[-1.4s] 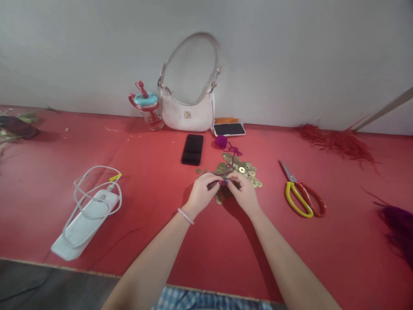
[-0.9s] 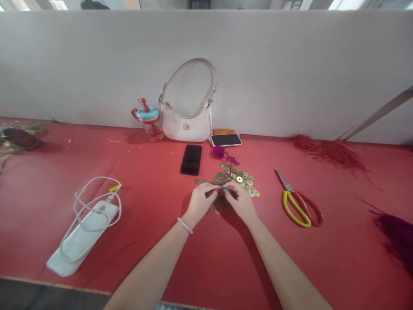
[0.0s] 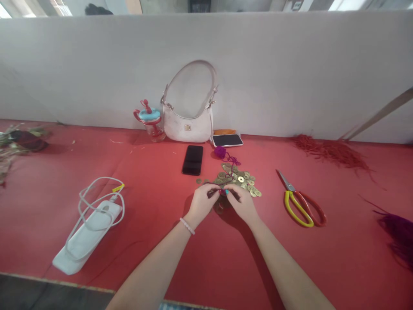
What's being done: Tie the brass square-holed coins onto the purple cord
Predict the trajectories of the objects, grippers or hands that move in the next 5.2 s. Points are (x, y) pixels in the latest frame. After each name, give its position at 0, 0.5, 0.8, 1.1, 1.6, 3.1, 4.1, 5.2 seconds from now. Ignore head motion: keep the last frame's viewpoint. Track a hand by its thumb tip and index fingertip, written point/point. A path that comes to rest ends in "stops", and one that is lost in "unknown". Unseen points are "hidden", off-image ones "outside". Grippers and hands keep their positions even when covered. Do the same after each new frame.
purple cord with brass coins: (222, 191) (222, 191) (222, 192) (223, 192) (226, 194) (217, 186) (214, 184) (213, 185)
left hand: (218, 192)/(222, 190) (218, 192)/(223, 191) (218, 193)/(222, 192) (217, 194)/(222, 192) (224, 199)/(227, 200) (214, 187)/(218, 186) (211, 186)/(213, 184) (210, 186)/(214, 184)
right hand: (228, 192)/(223, 191) (226, 194)/(223, 192) (227, 194)/(224, 193) (228, 195)/(225, 194) (228, 191)/(225, 191) (229, 194)/(230, 203) (222, 202)/(213, 197) (223, 201)/(214, 195)

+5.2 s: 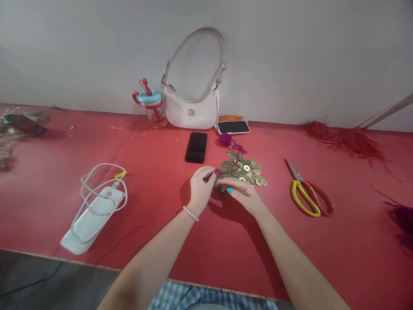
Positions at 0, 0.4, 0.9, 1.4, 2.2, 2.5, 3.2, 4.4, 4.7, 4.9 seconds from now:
purple cord with brass coins: (218, 173) (222, 174) (226, 177) (228, 178) (238, 184) (237, 184) (234, 181) (230, 177) stops
left hand: (214, 174)/(218, 172) (217, 175)/(223, 173) (222, 178)/(227, 177) (223, 181)/(229, 179) (233, 190)/(238, 190) (233, 190)/(238, 190) (231, 184)/(234, 184) (225, 180)/(229, 179) stops
right hand: (228, 189)/(219, 183) (228, 185)/(222, 182) (228, 183)/(229, 170) (230, 183)/(229, 179) (249, 172)/(251, 171) (243, 173)/(243, 171) (236, 177)/(234, 175) stops

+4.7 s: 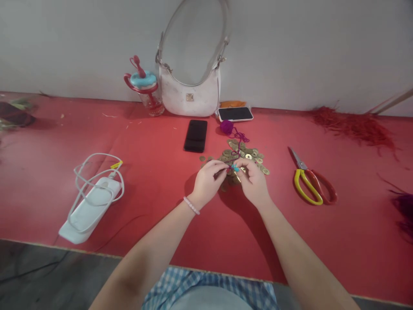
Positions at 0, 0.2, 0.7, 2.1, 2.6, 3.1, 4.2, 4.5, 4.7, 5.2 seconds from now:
left hand: (226, 170)/(231, 168) (225, 170)/(231, 169) (223, 168)/(227, 166) (226, 171)/(231, 169) (226, 169)/(230, 168) (228, 173)/(233, 173) (231, 182)/(238, 182) (228, 175)/(230, 174) (226, 174)/(229, 173) (219, 171)/(224, 170)
right hand: (237, 168)/(236, 168) (236, 168)/(235, 167) (235, 170)/(234, 165) (236, 168)/(226, 164) (236, 167)/(231, 167) (236, 167)/(231, 166) (235, 166)/(232, 166) (238, 166)/(235, 164) (235, 171)/(232, 175) (234, 173)/(229, 176)

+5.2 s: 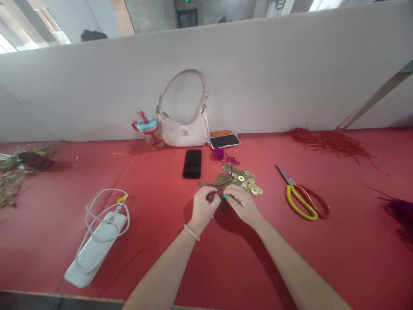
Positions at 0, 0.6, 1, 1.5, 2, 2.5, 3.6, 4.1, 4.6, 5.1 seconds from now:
purple cord with brass coins: (220, 194) (213, 185) (218, 189) (223, 194) (223, 194) (224, 194) (225, 195) (232, 201) stops
left hand: (215, 195)/(219, 194) (210, 185)/(209, 185) (215, 193)/(217, 190) (220, 195)/(225, 194) (220, 195)/(225, 192) (220, 195)/(225, 192) (223, 197)/(226, 195) (232, 205)/(233, 205) (230, 201)/(232, 202) (228, 200)/(230, 202)
right hand: (228, 196)/(224, 200) (227, 194)/(221, 190) (229, 194)/(225, 194) (228, 192)/(224, 192) (227, 193)/(225, 194) (228, 193)/(225, 195) (230, 194)/(227, 191) (234, 193)/(235, 192) (236, 189)/(231, 189) (237, 189)/(238, 189)

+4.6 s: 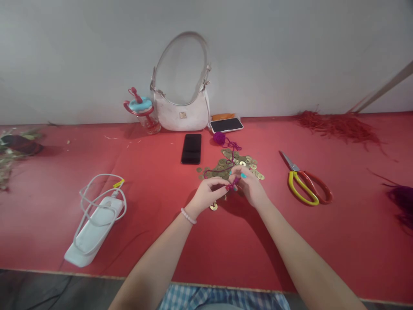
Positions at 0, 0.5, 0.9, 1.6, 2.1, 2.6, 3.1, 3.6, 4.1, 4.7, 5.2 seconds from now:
purple cord with brass coins: (233, 184) (232, 184) (233, 186) (220, 176) (215, 172) (215, 173) (220, 176) (224, 176) (223, 178) (227, 177) (234, 181)
left hand: (231, 187)/(233, 188) (228, 186)/(231, 187) (232, 191)/(234, 191) (217, 176)/(220, 173) (212, 173)/(215, 170) (212, 174)/(216, 172) (216, 178)/(221, 175) (219, 180)/(224, 177) (219, 180)/(225, 177) (220, 180)/(226, 177) (228, 187)/(234, 186)
right hand: (238, 175)/(232, 175) (238, 174)/(240, 175) (239, 169)/(240, 168) (219, 192)/(220, 194) (228, 180)/(222, 168) (224, 182)/(221, 181) (222, 183)/(223, 191) (225, 179)/(226, 179) (225, 181)/(224, 178) (234, 174)/(236, 175) (247, 165)/(246, 167)

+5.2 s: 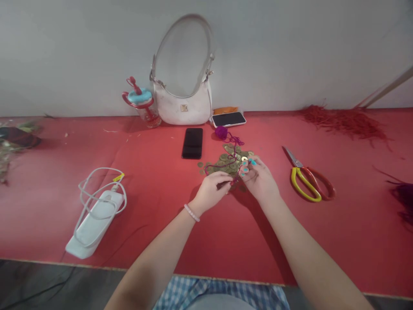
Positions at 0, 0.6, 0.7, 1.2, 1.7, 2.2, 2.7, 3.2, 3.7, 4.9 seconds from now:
purple cord with brass coins: (236, 177) (232, 175) (231, 174) (224, 170) (220, 167) (216, 165) (221, 168) (226, 173) (228, 173) (236, 178)
left hand: (230, 183)/(236, 182) (228, 178)/(235, 179) (227, 177)/(232, 176) (222, 173)/(225, 170) (218, 170)/(220, 166) (214, 168)/(215, 164) (218, 170)/(221, 169) (223, 173)/(227, 174) (225, 175)/(228, 174) (232, 185)/(238, 185)
right hand: (250, 160)/(249, 162) (237, 166)/(238, 166) (237, 166)/(238, 166) (227, 175)/(230, 173) (232, 175)/(234, 173) (230, 183)/(232, 181) (232, 173)/(229, 172) (228, 175)/(226, 171) (230, 172)/(226, 170) (236, 166)/(235, 165)

